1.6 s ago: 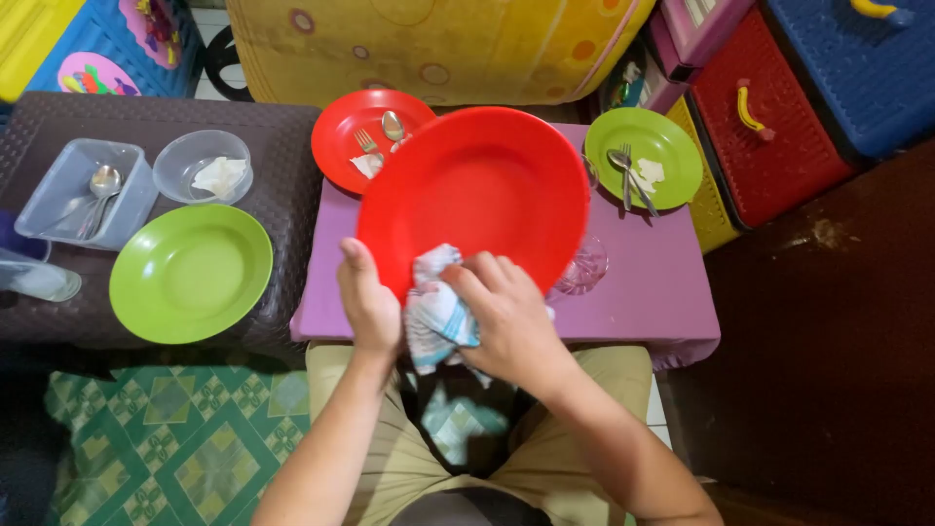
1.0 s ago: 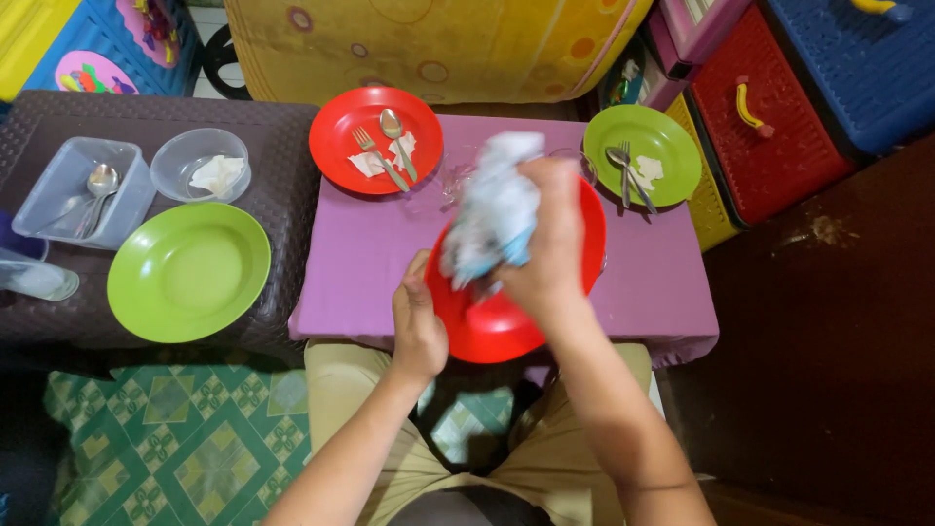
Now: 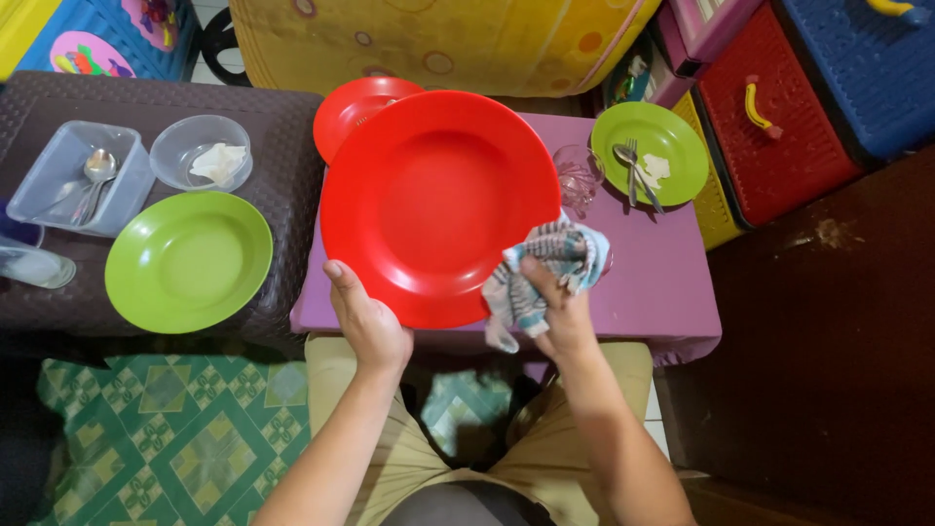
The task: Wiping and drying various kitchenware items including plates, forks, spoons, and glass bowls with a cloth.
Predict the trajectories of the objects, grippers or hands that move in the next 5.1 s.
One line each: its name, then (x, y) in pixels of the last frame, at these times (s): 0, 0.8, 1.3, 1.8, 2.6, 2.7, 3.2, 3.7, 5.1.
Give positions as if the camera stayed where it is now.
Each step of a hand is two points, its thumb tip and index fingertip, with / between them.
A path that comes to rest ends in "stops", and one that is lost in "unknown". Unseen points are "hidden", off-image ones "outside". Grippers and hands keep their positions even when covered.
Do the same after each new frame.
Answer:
red plastic plate: (440, 209) (414, 257) (409, 228) (451, 270) (515, 221) (516, 235) (504, 227) (482, 237) (492, 219)
striped white and blue cloth: (544, 278) (479, 342) (507, 305) (493, 235) (421, 292) (453, 258) (425, 311) (510, 260) (395, 287)
left hand: (321, 258)/(372, 215) (360, 294)/(379, 231) (345, 263)/(362, 232) (376, 287)/(421, 334) (395, 273)/(433, 297) (395, 272)/(433, 291) (400, 235)/(428, 232) (367, 236)/(434, 240) (395, 307)/(405, 274)
right hand: (509, 251)/(516, 248) (485, 323)/(491, 309) (492, 300)/(499, 271) (497, 241)/(509, 207) (432, 314)/(434, 260) (445, 294)/(473, 223) (459, 330)/(434, 287) (514, 243)/(532, 235) (414, 306)/(402, 246)

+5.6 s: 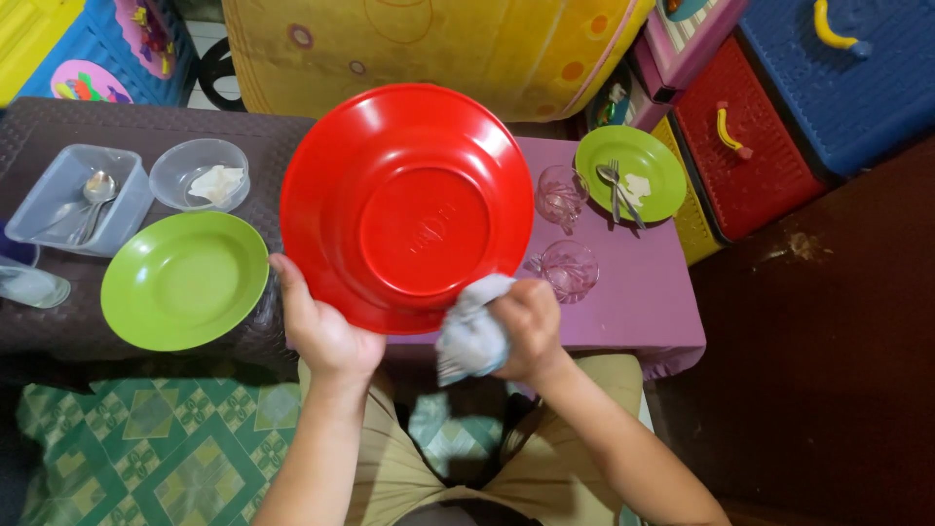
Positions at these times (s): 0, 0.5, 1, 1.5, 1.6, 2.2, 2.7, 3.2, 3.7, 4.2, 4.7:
red plastic plate: (408, 207) (439, 246) (445, 227) (454, 241) (450, 234) (461, 261) (443, 237) (445, 250) (422, 236) (400, 245) (398, 266)
striped white and blue cloth: (473, 332) (525, 213) (417, 316) (459, 285) (446, 320) (563, 228) (417, 347) (555, 277) (541, 277) (466, 356) (460, 350)
left hand: (263, 239)/(308, 206) (314, 260)/(382, 243) (319, 238)/(384, 226) (337, 261)/(389, 238) (331, 255)/(371, 229) (341, 282)/(390, 252) (330, 261)/(359, 239) (319, 259)/(361, 226) (285, 253)/(329, 215) (332, 272)/(391, 228) (325, 288)/(336, 248)
right hand: (467, 332)/(482, 296) (530, 234)/(528, 179) (430, 351)/(390, 309) (451, 314)/(473, 249) (441, 341)/(446, 281) (562, 246)/(568, 203) (435, 388)/(411, 337) (544, 282)/(533, 264) (505, 254)/(514, 233) (463, 380)/(472, 366) (487, 414)/(431, 374)

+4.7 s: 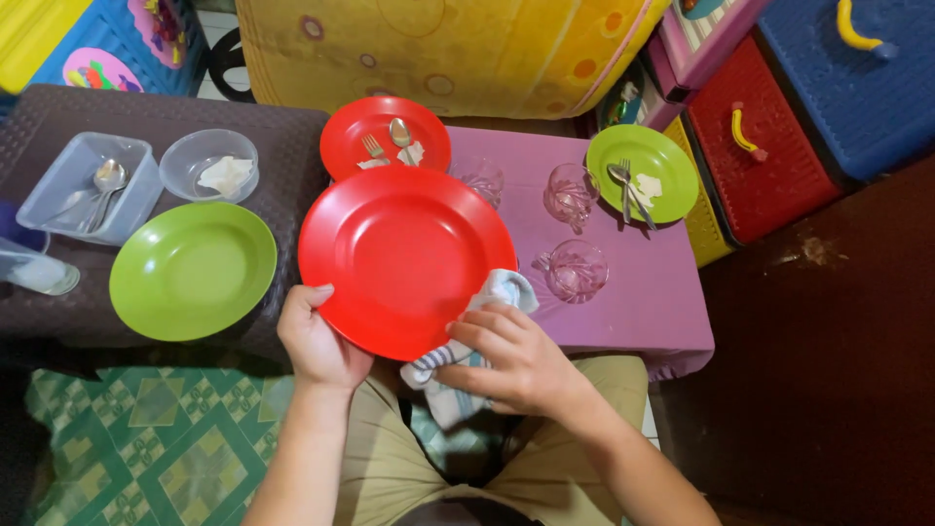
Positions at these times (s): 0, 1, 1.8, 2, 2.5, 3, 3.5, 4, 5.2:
red plastic plate: (406, 262) (427, 267) (451, 262) (510, 255) (303, 183) (304, 251) (305, 264) (216, 256) (198, 272)
striped white and blue cloth: (467, 348) (485, 283) (506, 218) (459, 241) (554, 214) (470, 293) (400, 297) stops
left hand: (331, 282)/(343, 242) (355, 318)/(365, 256) (390, 331)/(405, 258) (433, 312)/(449, 263) (228, 284)/(213, 225) (235, 326)/(224, 259) (243, 331)/(239, 289) (192, 327)/(169, 300) (174, 325)/(125, 320)
right hand: (494, 414)/(437, 371) (507, 310)/(495, 265) (527, 247)/(530, 199) (455, 269)/(477, 200) (574, 252)/(577, 194) (438, 329)/(423, 288) (425, 301)/(395, 263) (311, 284)/(302, 279) (266, 306)/(269, 310)

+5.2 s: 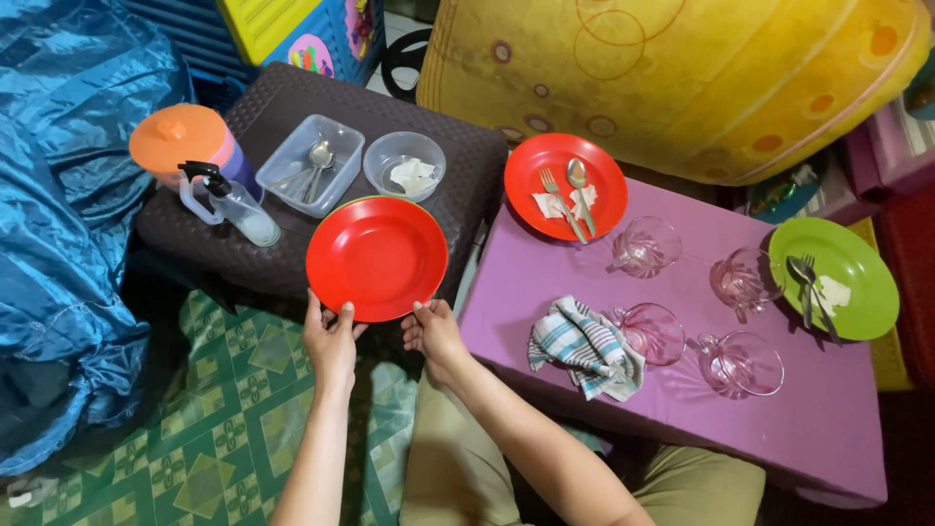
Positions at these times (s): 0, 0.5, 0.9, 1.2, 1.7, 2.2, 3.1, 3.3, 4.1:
red plastic plate: (565, 187) (565, 187) (565, 187) (565, 187) (566, 188) (560, 198) (548, 274) (551, 284) (486, 259)
metal fork: (562, 203) (562, 203) (562, 203) (562, 203) (565, 205) (559, 214) (548, 297) (549, 316) (466, 280)
metal spoon: (581, 193) (581, 193) (581, 193) (581, 193) (585, 194) (579, 205) (569, 274) (567, 286) (528, 268)
white tissue scraps: (564, 202) (564, 202) (564, 202) (564, 202) (565, 203) (559, 214) (548, 292) (551, 305) (491, 285)
left hand: (350, 302)/(311, 285) (355, 313)/(310, 306) (421, 339)/(413, 318) (495, 279)/(480, 258) (551, 216)/(525, 212) (530, 226)/(513, 213) (560, 306)/(483, 277) (567, 326)/(490, 288) (481, 291)/(428, 262)
right hand: (416, 302)/(415, 306) (423, 322)/(422, 323) (582, 337)/(570, 331) (607, 278)/(594, 270) (581, 237)/(570, 243) (578, 236)/(566, 241) (565, 318)/(562, 313) (566, 317)/(566, 311) (547, 308)/(566, 282)

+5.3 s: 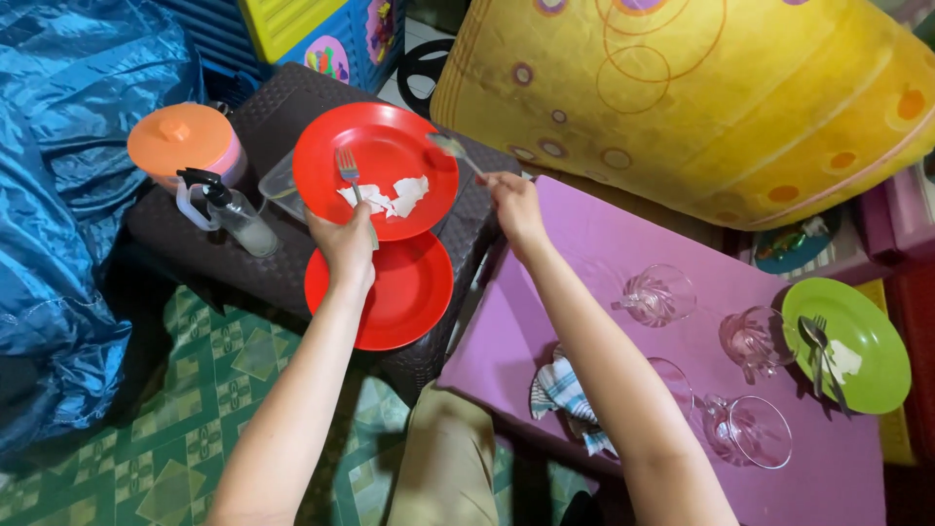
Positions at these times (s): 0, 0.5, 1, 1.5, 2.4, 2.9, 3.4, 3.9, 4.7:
red plastic plate: (375, 171) (371, 174) (355, 179) (346, 183) (343, 180) (340, 181) (351, 180) (351, 179) (357, 185)
metal fork: (354, 186) (351, 187) (338, 194) (329, 196) (325, 194) (322, 195) (335, 192) stops
metal spoon: (463, 156) (441, 188) (443, 174) (462, 174) (437, 184) (451, 181) (425, 194) (424, 193) (419, 189)
left hand: (374, 200)/(328, 179) (373, 202)/(328, 181) (353, 211)/(314, 190) (349, 214)/(304, 194) (348, 211)/(301, 193) (346, 210)/(299, 193) (355, 213)/(312, 194) (356, 212)/(311, 193) (360, 220)/(316, 196)
right hand: (492, 188)/(477, 181) (472, 198)/(463, 196) (477, 192)/(471, 191) (492, 195)/(486, 192) (468, 202)/(461, 198) (480, 202)/(474, 197) (454, 208)/(446, 202) stops

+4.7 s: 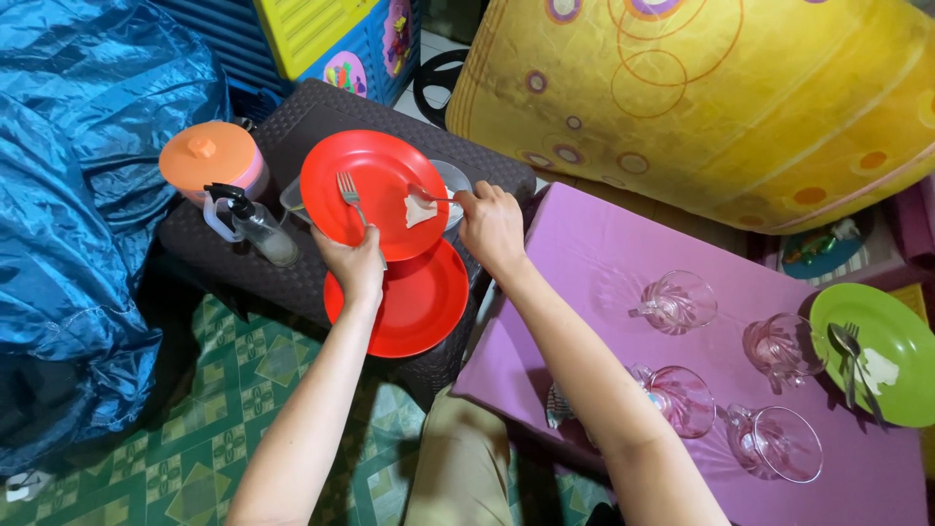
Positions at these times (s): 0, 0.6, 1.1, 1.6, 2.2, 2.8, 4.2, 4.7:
red plastic plate: (374, 196) (368, 199) (367, 198) (361, 199) (371, 185) (368, 183) (385, 140) (378, 143)
metal fork: (356, 206) (351, 209) (349, 209) (342, 209) (352, 195) (350, 191) (364, 150) (357, 151)
metal spoon: (434, 199) (455, 188) (443, 201) (465, 193) (439, 198) (448, 208) (457, 203) (449, 187)
white tissue scraps: (419, 210) (421, 208) (415, 209) (446, 210) stops
left hand: (377, 230)/(335, 208) (371, 230)/(331, 211) (372, 230)/(331, 210) (365, 228)/(323, 209) (375, 221)/(327, 195) (370, 220)/(323, 190) (377, 189)/(343, 137) (370, 191)/(333, 143)
right hand: (468, 211)/(460, 206) (485, 208)/(480, 200) (471, 215)/(462, 208) (493, 213)/(490, 207) (462, 221)/(450, 210) (474, 232)/(460, 217) (478, 241)/(464, 216) (476, 229)/(460, 204)

